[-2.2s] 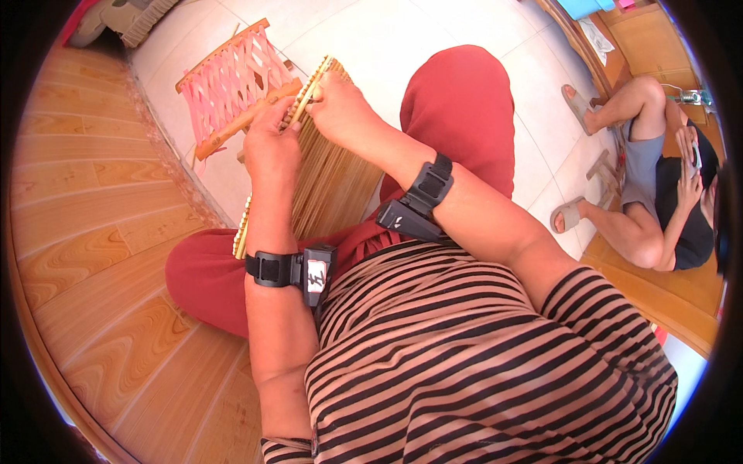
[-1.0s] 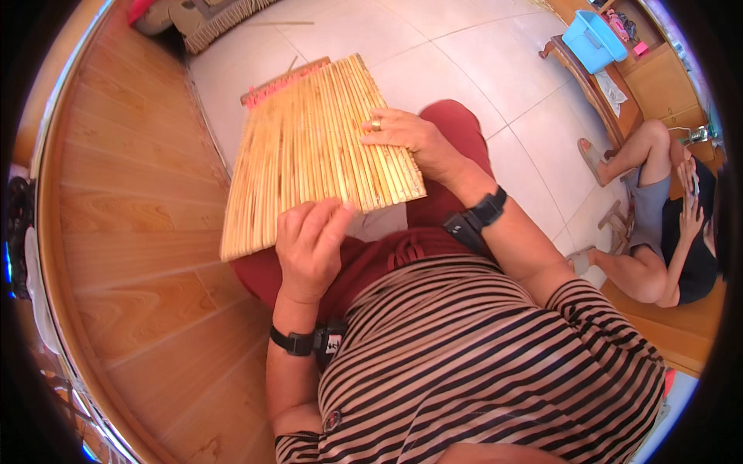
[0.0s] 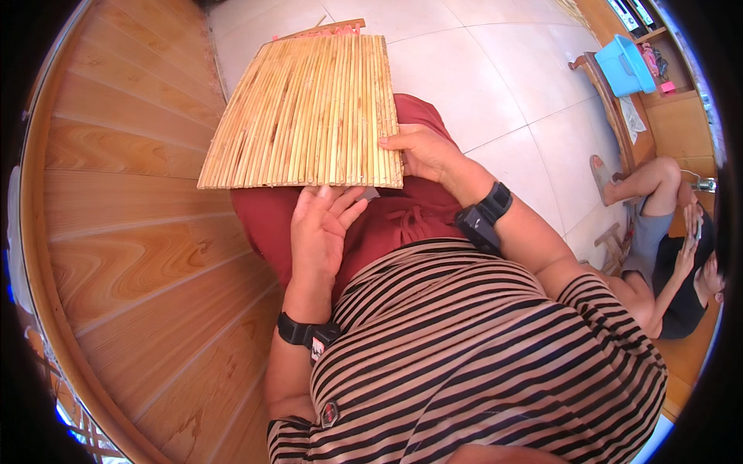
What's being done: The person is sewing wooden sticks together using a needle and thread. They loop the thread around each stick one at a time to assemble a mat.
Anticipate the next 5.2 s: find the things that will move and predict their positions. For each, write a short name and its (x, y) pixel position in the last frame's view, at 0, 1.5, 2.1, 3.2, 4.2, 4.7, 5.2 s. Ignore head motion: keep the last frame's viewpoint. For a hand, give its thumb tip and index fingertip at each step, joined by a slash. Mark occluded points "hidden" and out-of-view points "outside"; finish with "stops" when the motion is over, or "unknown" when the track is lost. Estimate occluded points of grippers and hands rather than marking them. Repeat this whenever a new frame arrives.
wooden stick mat: (308, 110) (285, 130) (326, 113) (330, 85) (314, 116) (306, 120) (288, 129)
needle with thread: hidden (299, 155) (435, 87) (466, 369) (342, 201) (331, 212) (313, 229)
left hand: (332, 188)/(334, 173) (337, 178)/(338, 169) (331, 181)/(339, 177) (376, 137)/(334, 134) (304, 202)/(318, 191) (310, 204)/(319, 193) (288, 204)/(264, 179)
right hand: (382, 137)/(373, 139) (288, 88)/(290, 109) (559, 35)/(535, 28) (461, 432)/(453, 427) (349, 194)/(348, 187) (335, 204)/(345, 204) (311, 222)/(329, 232)

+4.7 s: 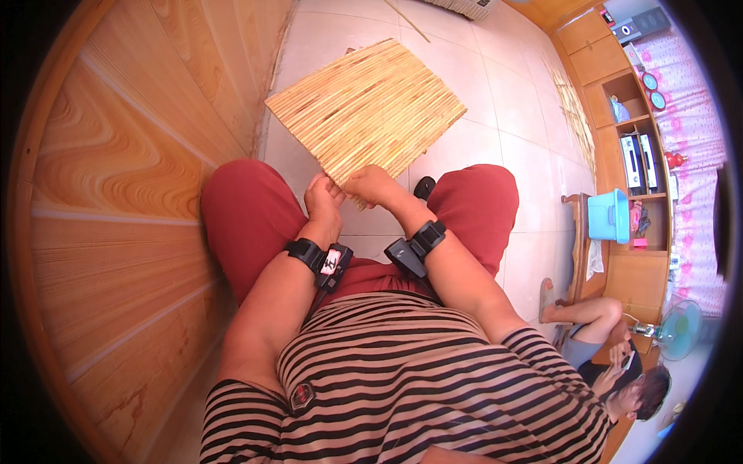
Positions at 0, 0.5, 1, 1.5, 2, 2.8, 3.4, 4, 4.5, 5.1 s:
wooden stick mat: (366, 110) (375, 99) (408, 148) (380, 197) (385, 174) (382, 185) (380, 184) (381, 183) (385, 183) (393, 187)
needle with thread: (357, 177) (355, 169) (401, 163) (397, 185) (376, 197) (357, 197) stops
left hand: (322, 172)/(333, 170) (336, 146)/(326, 119) (355, 164)/(365, 143) (350, 197)/(337, 191) (343, 185)/(333, 180) (334, 202)/(333, 190) (334, 199)/(334, 189) (335, 200)/(333, 190) (338, 204)/(338, 190) (343, 208)/(345, 192)
right hand: (346, 183)/(353, 188) (358, 163)/(364, 179) (419, 134)/(411, 158) (404, 161)/(405, 180) (378, 175)/(385, 187) (372, 207)/(369, 198) (367, 209)/(358, 195) (368, 208)/(358, 195) (365, 205)/(356, 194) (365, 203)/(359, 197)

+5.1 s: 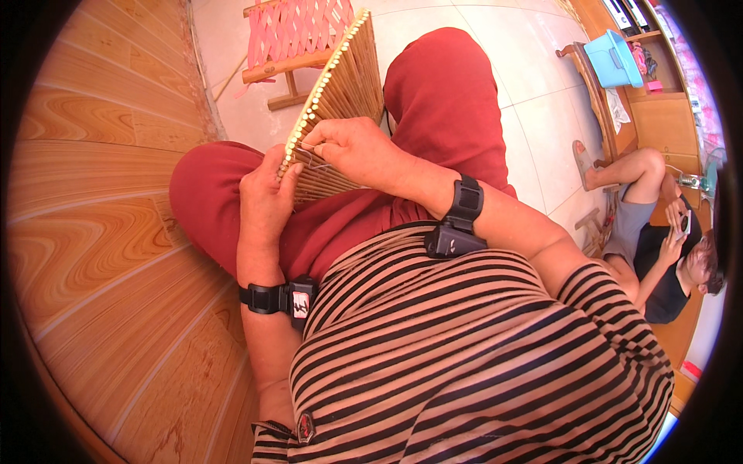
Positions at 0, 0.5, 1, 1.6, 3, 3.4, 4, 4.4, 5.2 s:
wooden stick mat: (342, 110) (345, 107) (361, 84) (381, 77) (394, 86) (396, 83) (441, 109) (484, 18) (310, 64)
needle with thread: (304, 148) (299, 143) (339, 132) (352, 121) (429, 139) hidden hidden hidden hidden
left hand: (298, 164)/(291, 147) (302, 166)/(293, 147) (328, 151)/(319, 129) (345, 143)/(347, 108) (413, 172)/(399, 108) (415, 168)/(402, 108) (364, 168)/(362, 142) (351, 175)/(357, 166) (297, 151)/(297, 148)
right hand: (317, 146)/(309, 143) (310, 138)/(313, 141) (340, 127)/(345, 133) (359, 120)/(364, 122) (397, 100)/(421, 100) (403, 93)/(417, 75) (496, 98)/(483, 76) (587, 85)/(580, 50) (374, 134)/(370, 128)

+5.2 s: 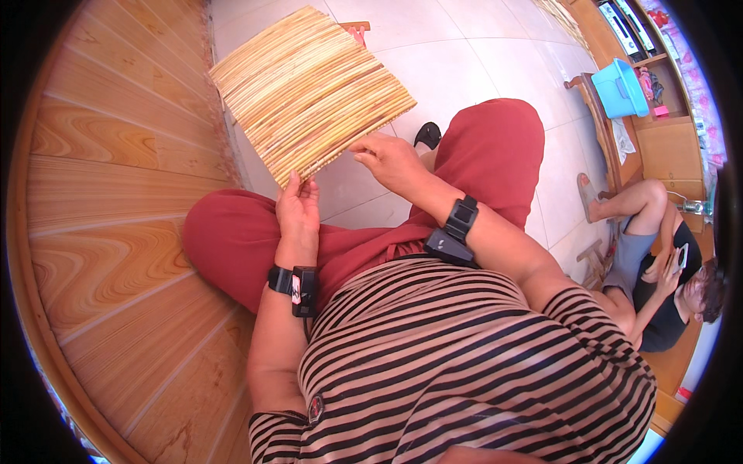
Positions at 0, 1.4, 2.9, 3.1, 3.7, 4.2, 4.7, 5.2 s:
wooden stick mat: (308, 93) (332, 137) (337, 131) (325, 125) (331, 131) (322, 120) (326, 114) (327, 113)
needle with thread: hidden (365, 124) (366, 115) (344, 95) (359, 107) (368, 112) (391, 75) (374, 93)
left hand: (292, 172)/(293, 169) (326, 133)/(312, 107) (349, 102)/(335, 96) (326, 89)/(312, 89) (350, 110)/(346, 98) (312, 82)/(303, 75) (320, 91)/(313, 80) (332, 92)/(330, 74)
right hand: (356, 160)/(355, 154) (403, 101)/(407, 86) (371, 138)/(380, 142) (390, 169)/(398, 172) (359, 111)/(357, 117) (424, 139)/(426, 145) (435, 77)/(437, 82) (395, 93)/(400, 97)

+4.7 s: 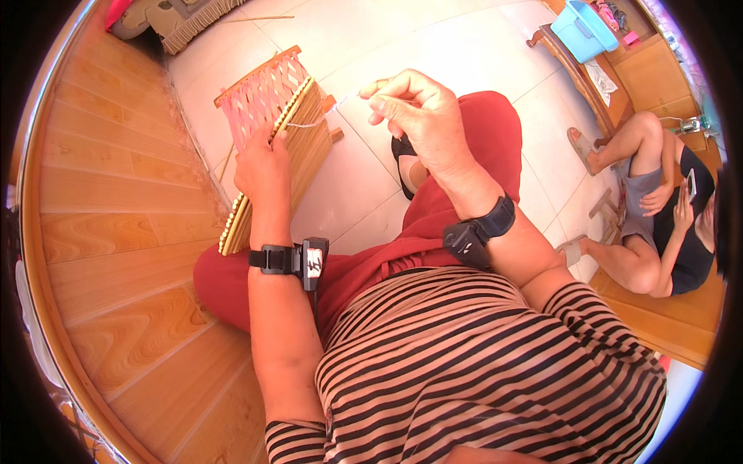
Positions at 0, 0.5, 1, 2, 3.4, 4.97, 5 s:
wooden stick mat: (293, 157) (290, 161) (282, 160) (293, 153) (322, 185) (333, 194) (333, 194)
needle with thread: (331, 111) (325, 130) (297, 139) (321, 156) (321, 136) (309, 160) (308, 160)
left hand: (279, 137)/(271, 127) (287, 139)/(280, 121) (291, 148)/(292, 147) (291, 136)/(273, 139) (278, 170)/(273, 156) (294, 185)/(287, 165) (294, 184)/(287, 165)
right hand: (376, 97)/(380, 102) (345, 123)/(352, 125) (304, 146)/(304, 146) (365, 177)/(369, 177) (345, 140)/(344, 142) (329, 167)/(319, 160) (329, 167)/(319, 160)

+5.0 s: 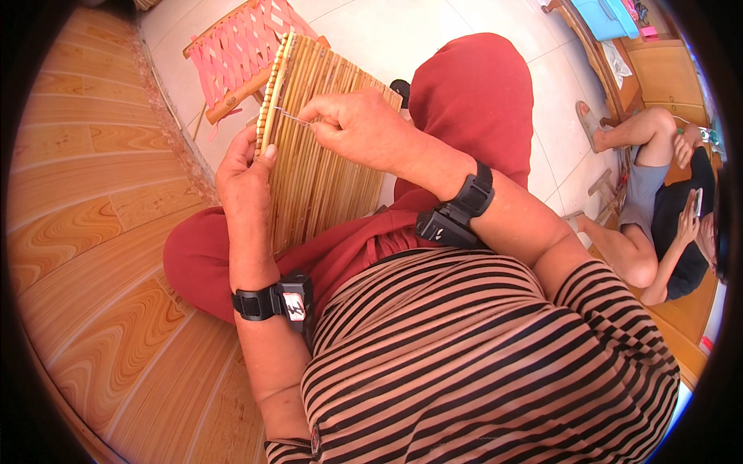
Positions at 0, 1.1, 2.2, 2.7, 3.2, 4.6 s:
wooden stick mat: (323, 157) (328, 154) (334, 144) (300, 125) (269, 177) (285, 202)
needle with thread: (291, 115) (293, 115) (291, 107) (290, 96) (321, 184) (311, 204)
left hand: (273, 146)/(264, 121) (278, 134)/(264, 111) (284, 131)/(274, 106) (258, 128)/(250, 96) (293, 185)/(306, 167) (292, 213)/(303, 199)
right hand: (318, 124)/(305, 115) (319, 120)/(307, 119) (299, 116)/(304, 93) (359, 43)/(347, 13) (323, 146)/(329, 148) (303, 186)/(312, 193)

